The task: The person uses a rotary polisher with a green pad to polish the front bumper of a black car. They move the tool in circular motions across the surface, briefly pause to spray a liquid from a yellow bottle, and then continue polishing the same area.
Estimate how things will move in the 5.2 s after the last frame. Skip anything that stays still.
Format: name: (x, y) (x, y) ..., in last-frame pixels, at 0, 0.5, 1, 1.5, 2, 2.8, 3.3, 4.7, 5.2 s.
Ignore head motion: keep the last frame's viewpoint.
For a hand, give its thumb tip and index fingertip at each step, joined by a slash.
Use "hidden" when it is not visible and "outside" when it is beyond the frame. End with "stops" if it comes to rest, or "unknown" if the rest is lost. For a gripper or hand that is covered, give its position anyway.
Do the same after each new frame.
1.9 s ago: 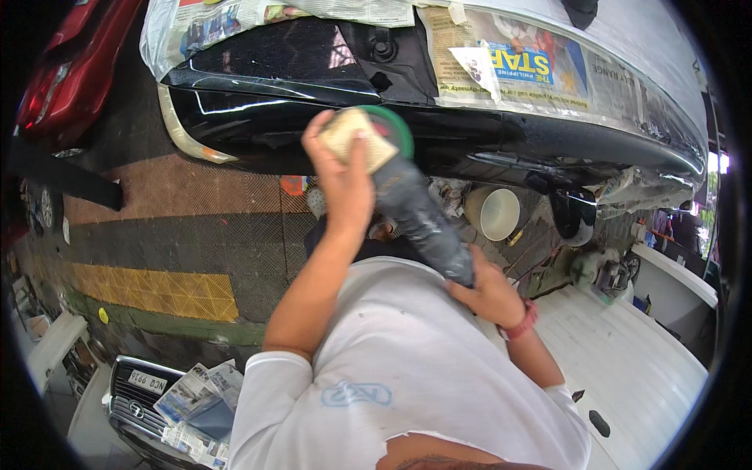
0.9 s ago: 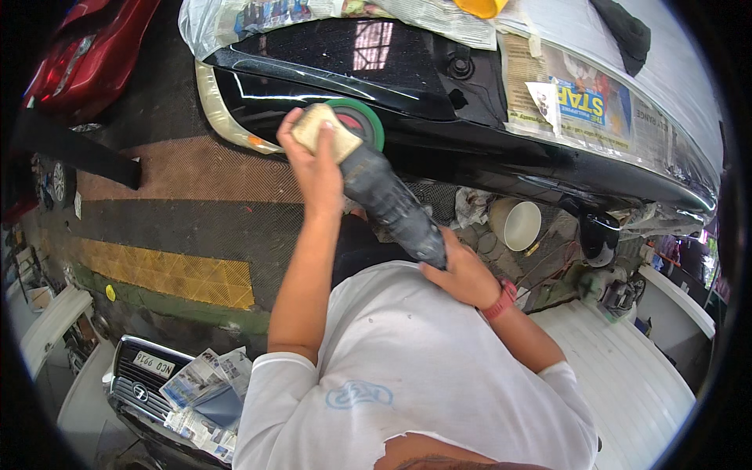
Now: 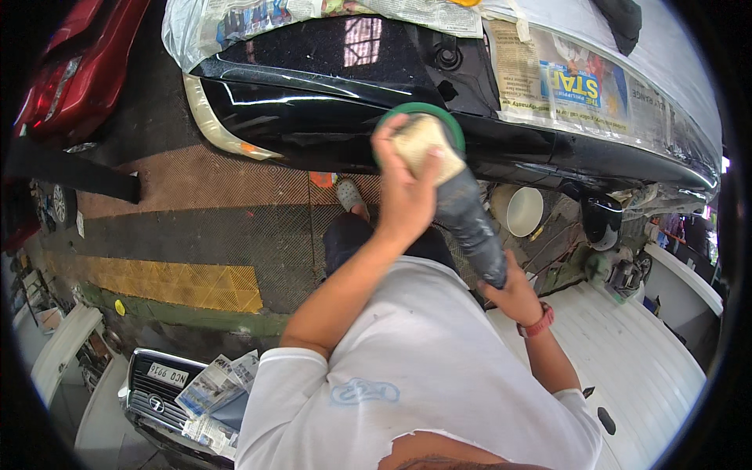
rotary polisher with green pad: (449, 192) (305, 158) (202, 152) (368, 184) (278, 184) (469, 195) (305, 193) (398, 192) (537, 188)
left hand: (434, 150)/(402, 119) (254, 102)/(237, 95) (163, 120)/(168, 114) (338, 167)/(315, 143) (222, 170)/(223, 165) (449, 199)/(436, 184) (243, 189)/(250, 182) (346, 185)/(331, 174) (547, 206)/(532, 177)
right hand: (480, 286)/(494, 248) (361, 244)/(373, 199) (241, 207)/(256, 176) (425, 253)/(433, 223) (346, 227)/(352, 207) (502, 227)/(505, 209) (372, 215)/(374, 193) (453, 219)/(457, 198) (534, 231)/(540, 215)

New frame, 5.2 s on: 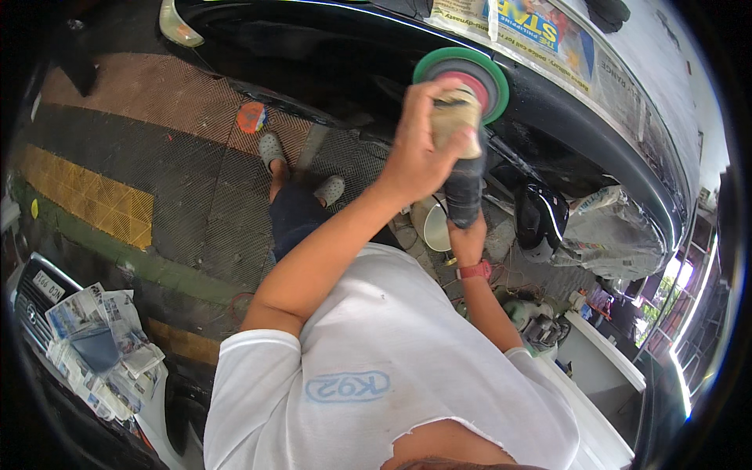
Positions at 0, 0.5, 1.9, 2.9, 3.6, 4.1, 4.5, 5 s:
rotary polisher with green pad: (463, 141) (311, 123) (287, 120) (372, 158) (244, 104) (390, 165) (426, 173) (234, 76)
left hand: (468, 130)/(451, 83) (268, 91)/(252, 89) (250, 105)/(240, 106) (336, 143)/(326, 142) (199, 77)/(195, 80) (354, 145)/(337, 139) (392, 164)/(376, 143) (180, 47)/(175, 41)
right hand: (450, 216)/(463, 199) (373, 177)/(382, 157) (352, 170)/(359, 148) (435, 206)/(441, 183) (296, 148)/(308, 124) (443, 219)/(454, 200) (468, 229)/(478, 212) (291, 134)/(304, 109)

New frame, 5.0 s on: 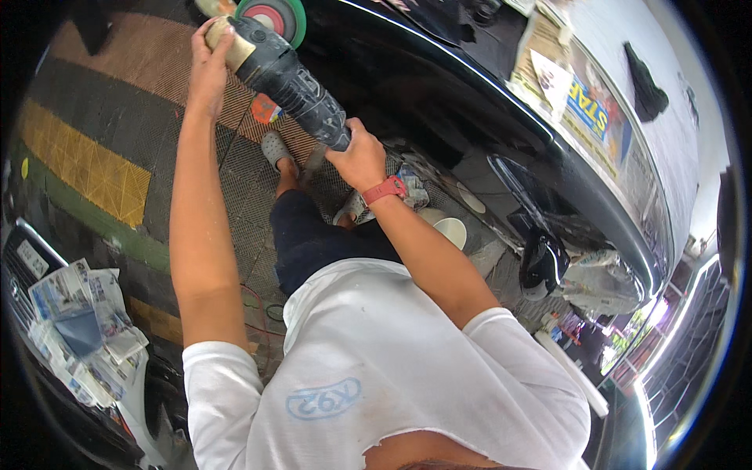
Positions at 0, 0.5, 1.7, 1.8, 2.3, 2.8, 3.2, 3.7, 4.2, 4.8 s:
rotary polisher with green pad: (282, 75) (449, 207) (465, 191) (476, 195) (330, 76) (453, 158) (377, 102) (208, 23) (357, 116) (411, 239)
left hand: (228, 28)/(218, 18) (452, 214)/(442, 180) (473, 178)/(475, 113) (489, 191)/(496, 123) outside (473, 95)/(456, 47) (374, 24)/outside outside (348, 67)/(313, 36) (418, 292)/(417, 227)
right hand: (330, 149)/(347, 125) (455, 254)/(466, 240) (438, 261)/(452, 242) (442, 268)/(455, 249) (348, 185)/(372, 165) (421, 272)/(438, 250) (375, 217)/(398, 198) (224, 96)/(262, 73) (377, 208)/(397, 191) (395, 269)/(417, 249)

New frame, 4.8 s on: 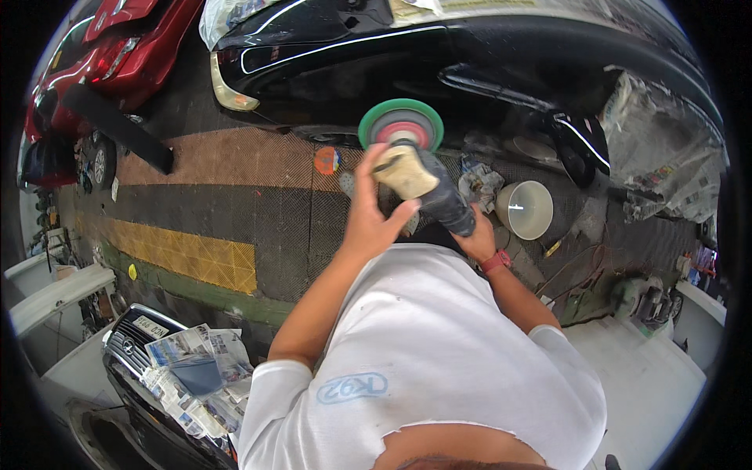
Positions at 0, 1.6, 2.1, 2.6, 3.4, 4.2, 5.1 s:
rotary polisher with green pad: (424, 180) (246, 331) (240, 320) (236, 291) (225, 271) (205, 264) (197, 255)
yellow squeeze bottle: outside outside outside outside outside (188, 135) (187, 124)
left hand: (415, 202)/(375, 146) (235, 333)/(241, 321) (232, 319)/(238, 308) (238, 293)/(229, 284) (216, 266)/(227, 261) (198, 258)/(209, 254) (205, 256)/(200, 246)

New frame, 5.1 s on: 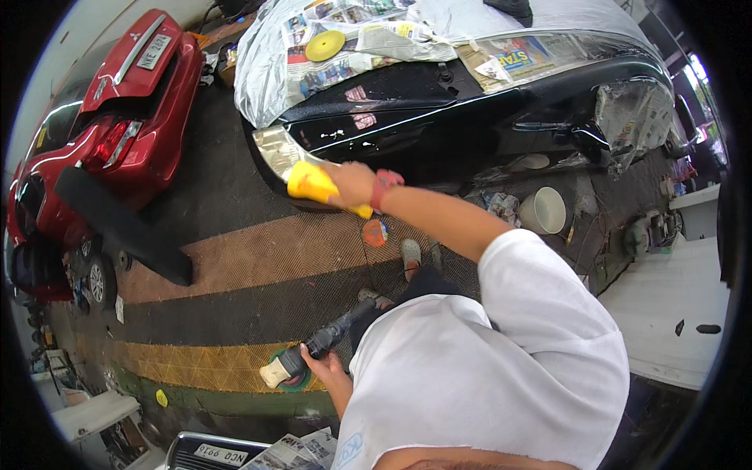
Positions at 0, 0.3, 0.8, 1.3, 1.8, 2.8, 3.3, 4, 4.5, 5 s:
rotary polisher with green pad: (308, 351) (312, 346) (292, 342) (292, 343) (282, 339) (291, 354) (296, 359) (328, 345) (350, 341) (351, 348)
yellow squeeze bottle: (322, 186) (417, 159) (576, 172) (552, 208) (554, 211) (419, 226) (463, 223) (384, 235) (402, 167) (382, 192)
left hand: (322, 348)/(305, 341) (328, 351)/(302, 339) (303, 343)/(285, 330) (290, 331)/(300, 327) (283, 328)/(294, 327) (286, 346)/(296, 342) (300, 356)/(293, 349) (322, 337)/(329, 333) (361, 339)/(336, 334) (354, 346)/(345, 341)
right hand: (329, 199)/(321, 166) (420, 176)/(427, 155) (555, 157)/(575, 175) (543, 197)/(548, 212) (545, 197)/(546, 204) (421, 248)/(424, 222) (459, 235)/(471, 218) (401, 257)/(394, 221) (416, 194)/(407, 159) (388, 210)/(382, 179)

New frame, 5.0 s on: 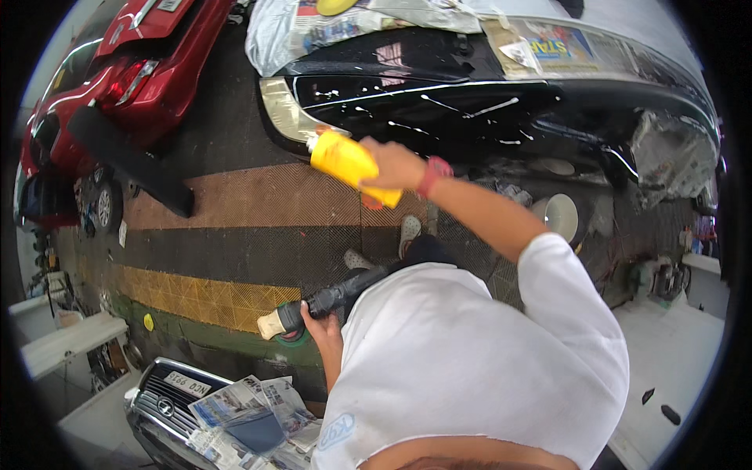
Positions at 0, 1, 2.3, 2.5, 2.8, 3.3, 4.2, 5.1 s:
rotary polisher with green pad: (310, 310) (316, 319) (324, 300) (331, 302) (337, 299) (336, 305) (375, 175) (406, 163)
yellow squeeze bottle: (353, 167) (297, 288) (473, 25) (468, 23) (468, 17) (468, 7) (474, 23) (474, 23)
left hand: (311, 309)/(307, 302) (319, 321)/(311, 313) (339, 303)/(310, 291) (336, 302)/(323, 294) (328, 299)/(338, 291) (329, 299)/(334, 291) (414, 207)/(407, 176) (352, 126)/(367, 130)
right hand: (361, 186)/(362, 151) (334, 281)/(306, 263) (475, 46)/(492, 20) (472, 44)/(486, 17) (470, 35)/(481, 11) (461, 0)/(469, 9) (432, 237)/(435, 203) (451, 210)/(456, 187)

